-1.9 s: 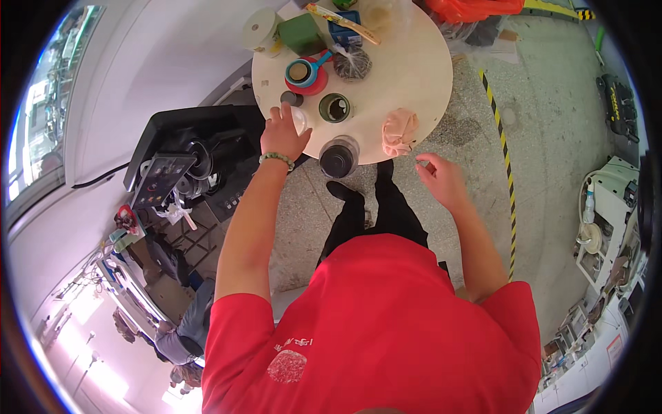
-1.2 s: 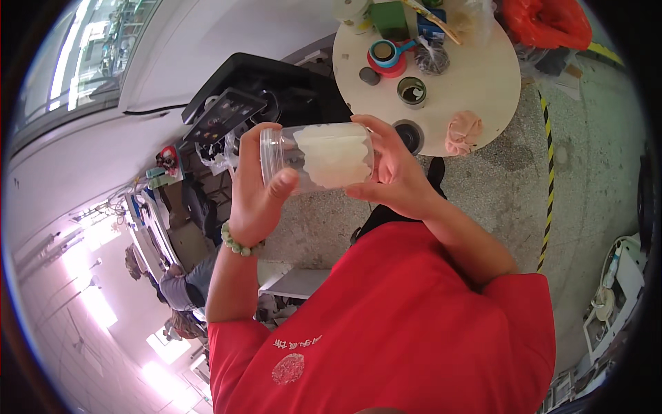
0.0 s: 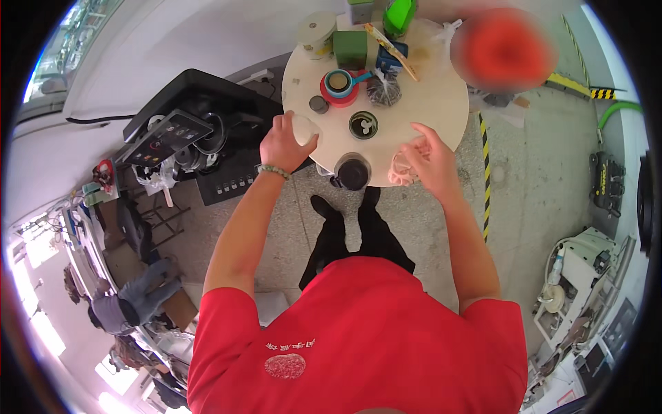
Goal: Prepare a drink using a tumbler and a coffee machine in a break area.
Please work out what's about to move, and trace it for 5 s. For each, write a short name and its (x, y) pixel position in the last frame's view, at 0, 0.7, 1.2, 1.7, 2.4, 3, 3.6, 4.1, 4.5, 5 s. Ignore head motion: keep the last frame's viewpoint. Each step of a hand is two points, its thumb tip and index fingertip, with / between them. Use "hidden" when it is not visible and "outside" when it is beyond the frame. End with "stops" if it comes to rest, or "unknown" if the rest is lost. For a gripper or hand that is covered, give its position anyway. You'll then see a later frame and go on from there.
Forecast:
clear plastic jar: (304, 130) (321, 126) stops
blue lid with strap: (338, 83) (337, 87) (465, 147) (507, 153) (245, 300) (223, 295) (206, 300) (202, 324) (178, 327) (168, 321)
translucent green tumbler: (363, 125) (363, 125) (363, 127) (401, 183) (244, 310) (215, 303) (208, 302) (201, 319) (188, 329) (177, 342)
left hand: (315, 138)/(293, 114) (332, 136)/(308, 106) (362, 144)/(364, 107) (409, 214)/(405, 154) (267, 317)/(232, 290) (239, 310)/(206, 291) (228, 307)/(199, 288) (217, 329)/(200, 306) (196, 344)/(196, 316) (180, 357)/(189, 332)
right hand: (406, 146)/(409, 127) (348, 95)/(335, 73) (480, 147)/(467, 138) (519, 176)/(503, 129) (257, 317)/(235, 278) (226, 315)/(233, 287) (210, 314)/(206, 287) (210, 332)/(198, 310) (197, 328)/(172, 331) (183, 330)/(159, 310)

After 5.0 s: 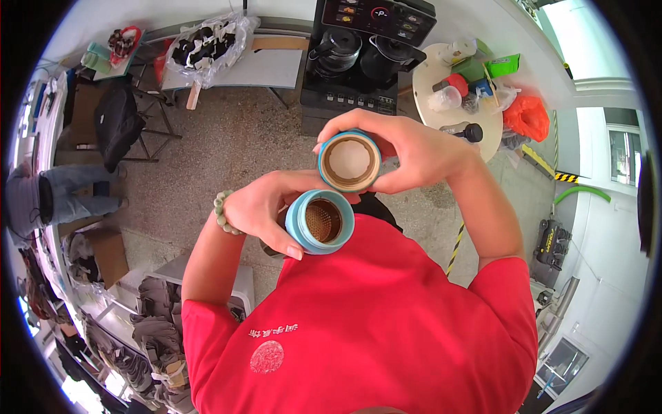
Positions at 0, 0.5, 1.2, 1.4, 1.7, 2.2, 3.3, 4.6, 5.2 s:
blue lid with strap: (349, 161) (332, 148) (266, 89) (245, 113) (240, 138) (235, 164) (225, 155) (197, 172) (193, 171)
translucent green tumbler: (316, 223) (318, 210) (324, 133) (319, 136) (309, 148) (299, 167) (277, 164) (250, 175) (247, 175)
black electric kettle: (387, 59) (387, 59) (387, 59) (387, 59) (377, 66) (382, 64) (348, 113) (302, 116) (297, 114)
left hand: (297, 266)/(343, 206) (298, 252)/(333, 201) (336, 145)/(290, 112) (323, 151)/(277, 128) (314, 161)/(272, 142) (308, 179)/(268, 162) (299, 172)/(257, 155) (273, 177)/(227, 171) (269, 176)/(224, 169)
right hand: (368, 188)/(326, 139) (354, 177)/(309, 134) (346, 162)/(322, 113) (403, 88)/(404, 75) (404, 69)/(408, 63) (404, 70)/(407, 70) (401, 119)/(392, 101) (349, 116)/(335, 94) (345, 110)/(327, 88)

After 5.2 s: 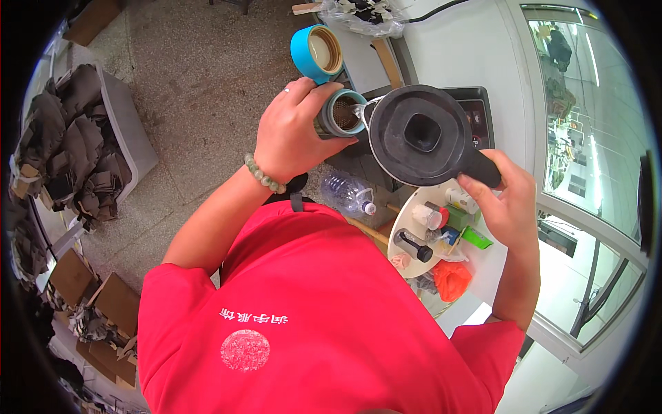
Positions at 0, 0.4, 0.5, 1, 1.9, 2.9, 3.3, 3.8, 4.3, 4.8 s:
blue lid with strap: (317, 53) (320, 49) (320, 48) (324, 44) (343, 40) (363, 38) (366, 39) (370, 41) (373, 41) (376, 40)
translucent green tumbler: (341, 114) (344, 111) (345, 110) (349, 106) (358, 103) (365, 101) (367, 103) (369, 105) (372, 105) (374, 104)
black electric kettle: (420, 136) (424, 132) (425, 132) (428, 126) (436, 125) (446, 128) (448, 131) (448, 131) (450, 130) (453, 129)
right hand: (466, 180)/(472, 160) (472, 178)/(477, 157) (473, 177)/(478, 156) (477, 171)/(483, 152) (482, 167)/(494, 154) (494, 167)/(506, 159) stops

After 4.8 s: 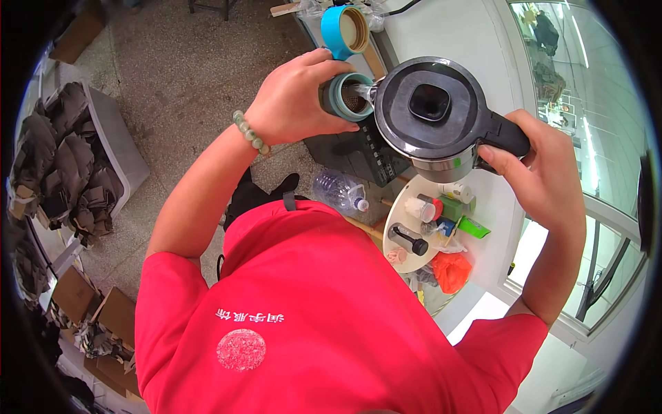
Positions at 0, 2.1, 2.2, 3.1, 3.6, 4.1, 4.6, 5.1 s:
blue lid with strap: (344, 31) hidden (343, 37) (329, 47) (275, 54) (265, 70) (272, 66) (280, 63)
translucent green tumbler: (348, 96) hidden (350, 106) (338, 117) (297, 129) (293, 141) (297, 138) (300, 136)
black electric kettle: (430, 114) (431, 126) (431, 127) (402, 161) (419, 175) (424, 163) (428, 166) (415, 152)
right hand: (487, 151)/(499, 142) (488, 168)/(502, 157) (488, 170)/(501, 158) (421, 200)/(423, 194) (419, 194)/(414, 197) (424, 182)/(419, 185) (428, 184)/(424, 189) (419, 170)/(417, 174)

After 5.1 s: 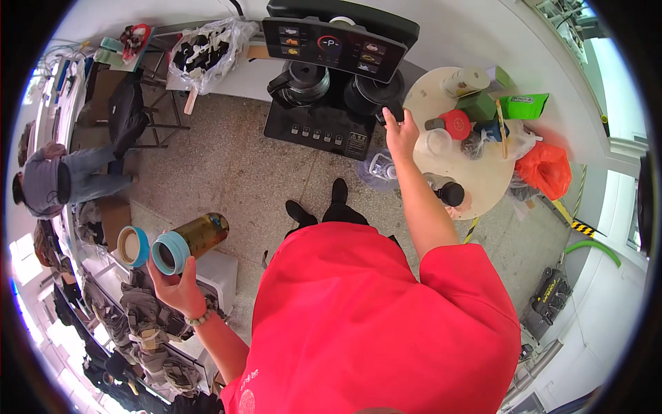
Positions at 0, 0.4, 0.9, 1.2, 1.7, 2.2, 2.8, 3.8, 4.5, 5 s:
blue lid with strap: (132, 246) (131, 250) (128, 249) (127, 251) (125, 255) stops
translucent green tumbler: (190, 241) (187, 245) (182, 245) (180, 247) (177, 251) stops
black electric kettle: (372, 92) (360, 88) (358, 90) (358, 91) (354, 93) stops
right hand: (385, 110)/(392, 113) (382, 96)/(393, 94) (362, 105)/(378, 108) (363, 105)/(381, 107) (340, 172)/(352, 144) (331, 162)/(344, 131) (325, 161)/(334, 130) (325, 162)/(335, 132) (335, 171)/(345, 143) (328, 166)/(337, 136)

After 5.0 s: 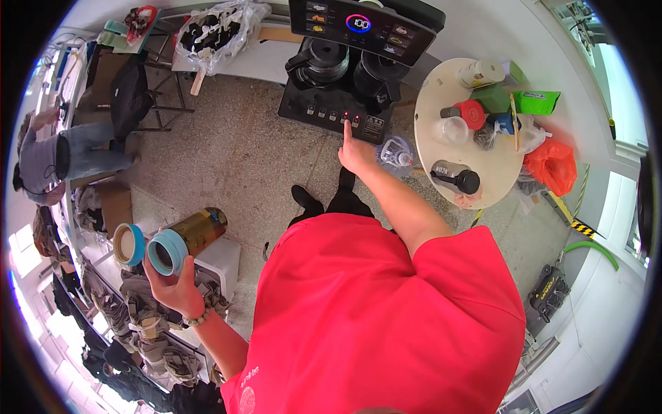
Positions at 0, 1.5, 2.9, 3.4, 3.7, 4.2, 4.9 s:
blue lid with strap: (128, 244) (126, 211) (183, 147) (227, 218) (243, 234) (247, 246) (243, 234)
translucent green tumbler: (187, 238) (195, 226) (229, 230) (237, 220) (252, 228) (262, 236) (255, 232)
left hand: (187, 258)/(147, 241) (217, 242)/(166, 209) (255, 245)/(202, 205) (268, 236)/(219, 194) (285, 233)/(242, 191) (286, 234)/(255, 194) (290, 230)/(250, 185)
right hand: (341, 150)/(351, 121) (214, 245)/(187, 195) (194, 170)/(169, 127) (262, 231)/(186, 178) (278, 245)/(212, 224) (271, 264)/(220, 230) (271, 243)/(215, 210)

